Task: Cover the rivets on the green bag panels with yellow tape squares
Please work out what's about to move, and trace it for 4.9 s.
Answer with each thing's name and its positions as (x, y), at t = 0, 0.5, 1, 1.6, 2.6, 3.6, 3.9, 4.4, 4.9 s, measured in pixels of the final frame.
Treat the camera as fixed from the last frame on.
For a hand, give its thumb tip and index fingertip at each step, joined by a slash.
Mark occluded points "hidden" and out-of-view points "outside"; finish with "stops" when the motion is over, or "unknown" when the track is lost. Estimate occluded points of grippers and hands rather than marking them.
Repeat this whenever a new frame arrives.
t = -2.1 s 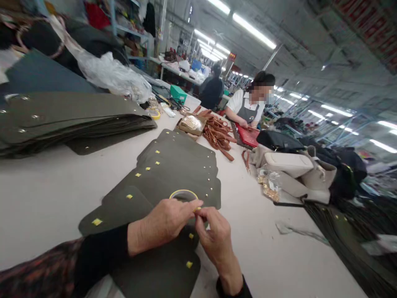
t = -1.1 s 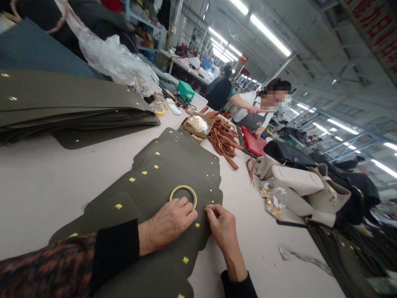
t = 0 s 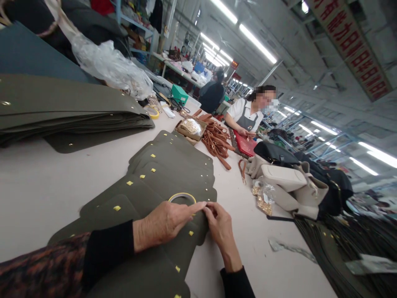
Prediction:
yellow tape roll: (182, 202) (185, 209) (191, 209) (177, 205) (177, 208) (189, 207) (190, 199) (187, 192) (183, 198)
yellow tape square: hidden hidden (212, 215) (201, 230) (197, 232) (195, 247) stops
yellow tape square: hidden hidden hidden hidden hidden hidden hidden (213, 211) (206, 223)
left hand: (190, 216)/(202, 207) (191, 225)/(203, 211) (197, 226)/(197, 231) (186, 221)/(185, 224) (187, 227)/(184, 228) (197, 228)/(207, 216) (195, 217)/(197, 222) (193, 206)/(194, 208) (191, 214)/(191, 216)
right hand: (207, 207)/(204, 205) (200, 226)/(193, 227) (212, 215)/(210, 221) (203, 226)/(203, 231) (201, 233)/(195, 237) (206, 230)/(198, 232) (207, 221)/(202, 222) (214, 208)/(210, 209) (207, 221)/(206, 227)

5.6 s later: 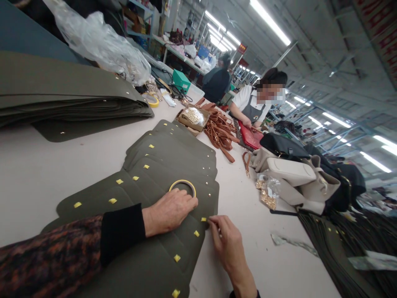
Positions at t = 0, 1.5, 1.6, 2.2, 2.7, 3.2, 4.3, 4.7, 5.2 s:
yellow tape roll: (182, 191) (188, 192) (187, 191) (186, 192) (184, 192) (181, 176) (184, 193) stops
yellow tape square: hidden hidden hidden (206, 203) (197, 227) stops
left hand: (191, 208)/(190, 210) (194, 204)/(195, 208) (192, 202)/(195, 209) (192, 211)/(192, 212) (192, 211)/(192, 213) (189, 192)/(192, 192) (193, 208)/(206, 195) (196, 205)/(195, 207) (195, 211)/(194, 212)
right hand: (213, 221)/(208, 220) (207, 211)/(200, 211) (205, 209)/(200, 210) (209, 203)/(207, 207) (213, 204)/(211, 202) (207, 200)/(204, 204) (202, 209)/(196, 206) (204, 210)/(199, 209) (209, 207)/(207, 209)

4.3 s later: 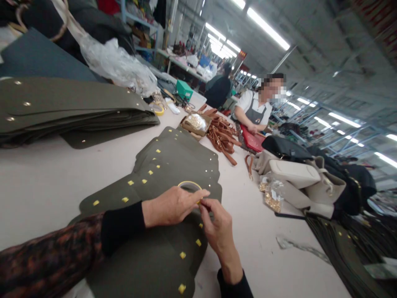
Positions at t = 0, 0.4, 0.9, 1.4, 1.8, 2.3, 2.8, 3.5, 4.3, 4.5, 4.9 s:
yellow tape square: hidden hidden (210, 202) (208, 201) (206, 206) (203, 214) stops
left hand: (197, 204)/(209, 192) (200, 202)/(199, 204) (199, 208)/(198, 209) (199, 207)/(197, 209) (197, 206)/(197, 208) (200, 202)/(211, 195) (202, 203)/(202, 203) (198, 204)/(197, 206) (198, 206)/(196, 208) (198, 203)/(198, 205) (202, 198)/(212, 186)
right hand: (205, 205)/(200, 202) (208, 206)/(202, 205) (213, 205)/(210, 207) (215, 202)/(215, 195) (213, 203)/(208, 207) (213, 208)/(208, 208) (209, 206)/(204, 205) (212, 197)/(211, 199) (211, 200)/(206, 200) (210, 197)/(206, 199) (213, 203)/(209, 199)

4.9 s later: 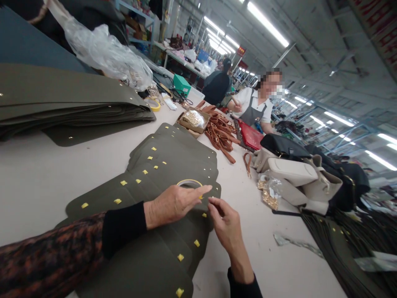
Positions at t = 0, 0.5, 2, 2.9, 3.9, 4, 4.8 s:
yellow tape roll: (189, 188) (193, 189) (194, 187) (199, 191) (195, 195) stops
left hand: (200, 201)/(211, 189) (199, 203)/(204, 205) (201, 202)/(201, 203) (208, 207)/(218, 195) (200, 212)/(202, 213) stops
right hand: (211, 206)/(207, 202) (211, 205)/(204, 208) (217, 194)/(217, 190) (221, 205)/(217, 199) (215, 217)/(214, 220) (213, 219)/(211, 222) (218, 223)/(214, 222)

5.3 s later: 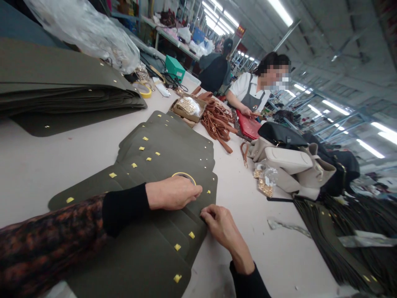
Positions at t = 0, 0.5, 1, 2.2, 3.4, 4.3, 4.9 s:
yellow tape roll: (184, 181) (192, 181) (192, 178) (185, 179) (189, 177) stops
left hand: (194, 197)/(193, 198) (203, 197)/(215, 182) (203, 193)/(202, 193) (197, 195)/(194, 193) (197, 186)/(198, 193) (201, 192)/(200, 194) (197, 195)/(197, 197)
right hand: (205, 213)/(202, 221) (208, 197)/(204, 191) (210, 198)/(205, 197) (211, 199)/(209, 204) unknown

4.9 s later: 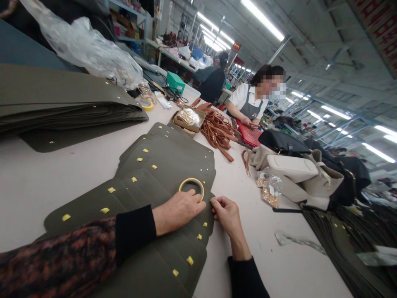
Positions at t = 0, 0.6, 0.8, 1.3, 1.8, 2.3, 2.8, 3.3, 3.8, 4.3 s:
yellow tape roll: (192, 190) (188, 189) (186, 187) (180, 190) (167, 182) (165, 178) (154, 186) (162, 186) (184, 182) (191, 185)
fanned stack of green bag panels: (133, 244) (133, 244) (133, 244) (139, 238) (130, 240) (123, 240) (114, 244) (127, 241) (125, 237) (125, 237)
left hand: (197, 208)/(198, 211) (194, 206)/(196, 208) (191, 202)/(194, 205) (192, 204)/(194, 206) (173, 193)/(178, 195) (172, 195)/(174, 192) (161, 202)/(167, 205) (166, 203)/(170, 206) (194, 196)/(207, 185) (199, 201)/(206, 193)
right hand: (212, 199)/(211, 204) (213, 202)/(210, 204) (211, 199)/(209, 204) (209, 198)/(207, 201) (193, 205)/(188, 201) (187, 191)/(183, 182) (179, 193)/(178, 193) (196, 191)/(193, 188) (207, 189)/(202, 185) (208, 202)/(201, 204)

